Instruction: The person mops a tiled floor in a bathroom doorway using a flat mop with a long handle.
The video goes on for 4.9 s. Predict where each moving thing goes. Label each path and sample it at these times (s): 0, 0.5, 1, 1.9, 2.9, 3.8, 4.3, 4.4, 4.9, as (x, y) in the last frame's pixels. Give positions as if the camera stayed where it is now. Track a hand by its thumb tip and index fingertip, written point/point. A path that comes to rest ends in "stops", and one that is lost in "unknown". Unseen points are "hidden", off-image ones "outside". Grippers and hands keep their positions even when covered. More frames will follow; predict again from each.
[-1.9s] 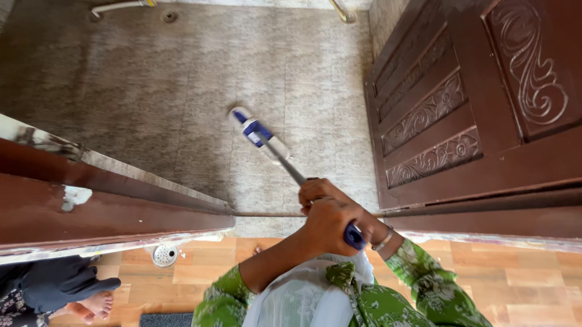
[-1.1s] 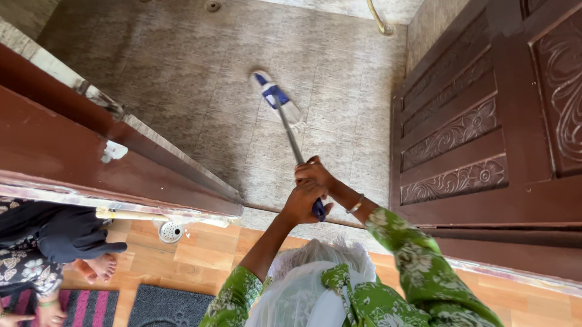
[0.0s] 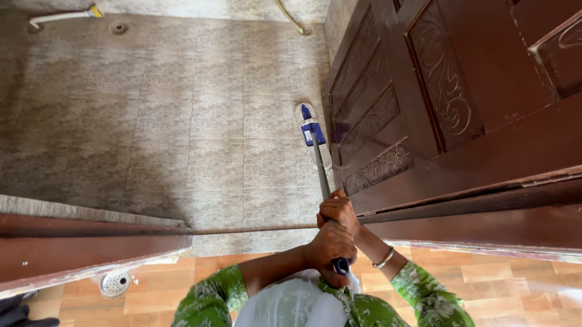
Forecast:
blue and white flat mop with long handle: (321, 167) (315, 140) (265, 148) (222, 216) (333, 234) (319, 246) (315, 165) (316, 146) (307, 113)
left hand: (348, 282)/(342, 261) (317, 198)/(319, 194) (287, 196)/(290, 194) (339, 223)/(329, 220) outside outside (363, 240)/(355, 230) (357, 218)/(350, 207) (343, 182)/(336, 176)
right hand: (322, 215)/(330, 218) (303, 176)/(309, 176) (266, 180)/(271, 175) (264, 232)/(261, 225) (362, 313)/(363, 301) outside/(346, 323) (324, 214)/(327, 208) (326, 196)/(327, 190) (312, 156)/(311, 147)

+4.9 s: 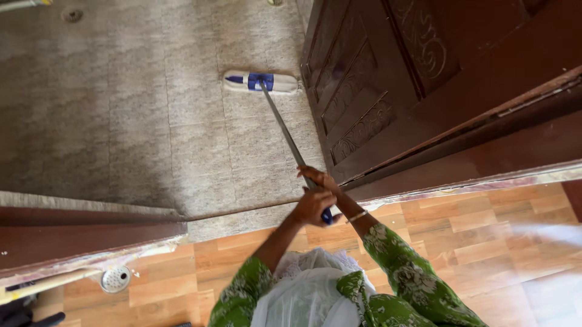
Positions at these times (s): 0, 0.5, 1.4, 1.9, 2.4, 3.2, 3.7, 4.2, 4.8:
blue and white flat mop with long handle: (286, 134) (287, 165) (315, 172) (298, 146) (319, 187) (279, 122) (259, 100) (247, 105) (244, 119)
left hand: (340, 216)/(331, 208) (370, 255)/(358, 242) (390, 290)/(380, 265) (348, 234)/(337, 217) (381, 272)/(369, 263) (312, 192)/(311, 188) (297, 170)/(292, 170) (288, 170)/(279, 172) (298, 185)/(308, 158)
right hand: (300, 183)/(297, 173) (330, 218)/(313, 200) (327, 214)/(334, 218) (301, 193)/(308, 192) (340, 232)/(335, 215) (283, 168)/(286, 169) (271, 168)/(267, 158) (255, 177)/(255, 171) (257, 192)/(257, 187)

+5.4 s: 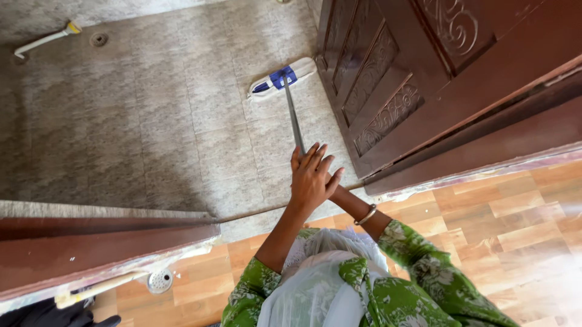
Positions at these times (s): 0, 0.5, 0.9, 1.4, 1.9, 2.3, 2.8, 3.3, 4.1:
blue and white flat mop with long handle: (294, 119) (308, 165) (300, 130) (303, 151) (292, 121) (296, 135) (302, 139) (296, 134) (294, 133)
left hand: (342, 169)/(332, 157) (390, 265)/(387, 235) (350, 181)/(347, 162) (383, 237)/(382, 184) (331, 171)/(328, 165) (344, 199)/(336, 179) (353, 201)/(352, 196) (342, 191)/(334, 184) (338, 193)/(328, 186)
right hand: (303, 183)/(304, 180) (323, 235)/(323, 231) (307, 196)/(308, 194) (317, 218)/(319, 216) (300, 185)/(302, 184) (307, 202)/(311, 202) (308, 208)/(312, 208) (306, 204)/(310, 205) (307, 195)/(312, 198)

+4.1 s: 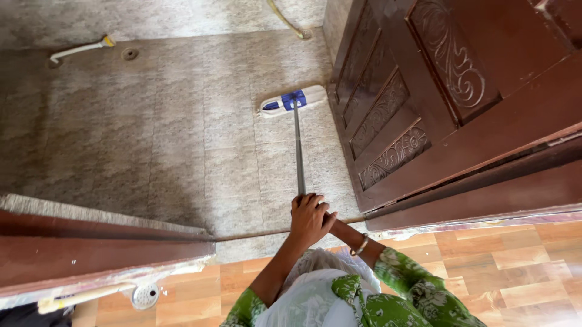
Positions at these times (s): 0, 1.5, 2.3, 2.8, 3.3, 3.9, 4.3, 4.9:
blue and white flat mop with long handle: (298, 149) (299, 177) (291, 154) (297, 178) (295, 154) (302, 182) (303, 176) (301, 144)
left hand: (335, 212)/(326, 205) (347, 244)/(350, 237) (328, 207)/(327, 205) (349, 252)/(350, 246) (333, 208)/(333, 206) (358, 258)/(346, 250) (354, 250)/(342, 241) (347, 200)/(339, 190)
right hand: (303, 212)/(308, 215) (325, 253)/(323, 236) (307, 207)/(303, 197) (327, 226)/(317, 218) (319, 205)/(314, 203) (324, 242)/(320, 225) (326, 232)/(323, 215) (322, 193)/(321, 180)

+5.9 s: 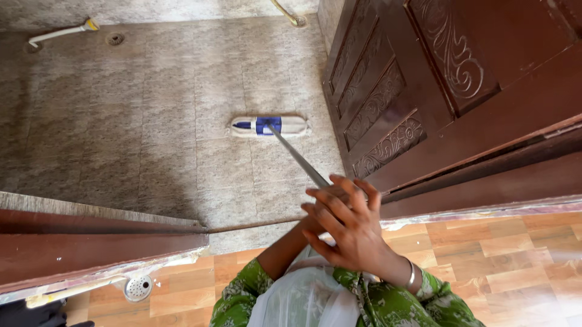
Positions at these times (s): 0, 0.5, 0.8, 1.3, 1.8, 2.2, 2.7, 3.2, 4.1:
blue and white flat mop with long handle: (298, 158) (281, 133) (289, 161) (285, 159) (278, 136) (290, 165) (281, 147) (280, 148) (323, 209)
left hand: (363, 210)/(372, 198) (292, 169)/(305, 155) (320, 210)/(330, 200) (337, 208)/(332, 201) (312, 178)/(314, 164) (345, 227)/(348, 212) (323, 197)/(320, 182) (310, 187)/(308, 181) (385, 257)/(369, 251)
right hand: (310, 232)/(305, 207) (288, 203)/(285, 188) (301, 244)/(293, 227) (311, 229)/(321, 229) (293, 195)/(292, 168) (320, 231)/(313, 212) (308, 204)/(291, 189) (300, 218)/(308, 212) (403, 317)/(405, 324)

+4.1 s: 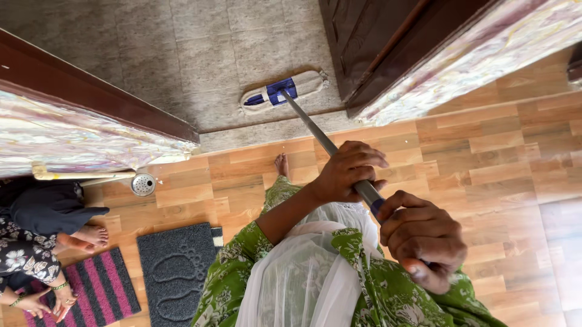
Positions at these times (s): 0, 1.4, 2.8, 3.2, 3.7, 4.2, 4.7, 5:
blue and white flat mop with long handle: (317, 134) (289, 18) (285, 44) (283, 54) (301, 82) (299, 61) (304, 37) (312, 52)
left hand: (386, 185)/(369, 179) (316, 81)/(311, 66) (312, 133)/(305, 102) (303, 125)/(298, 102) (332, 171)/(333, 145) (324, 158)/(326, 131) (347, 130)/(354, 104) (365, 152)/(377, 116)
right hand: (404, 261)/(403, 261) (313, 103)/(312, 95) (293, 136)/(292, 130) (290, 138)/(291, 132) (312, 184)/(314, 178) (305, 163)/(308, 157) (330, 130)/(337, 127) (347, 149)/(352, 145)

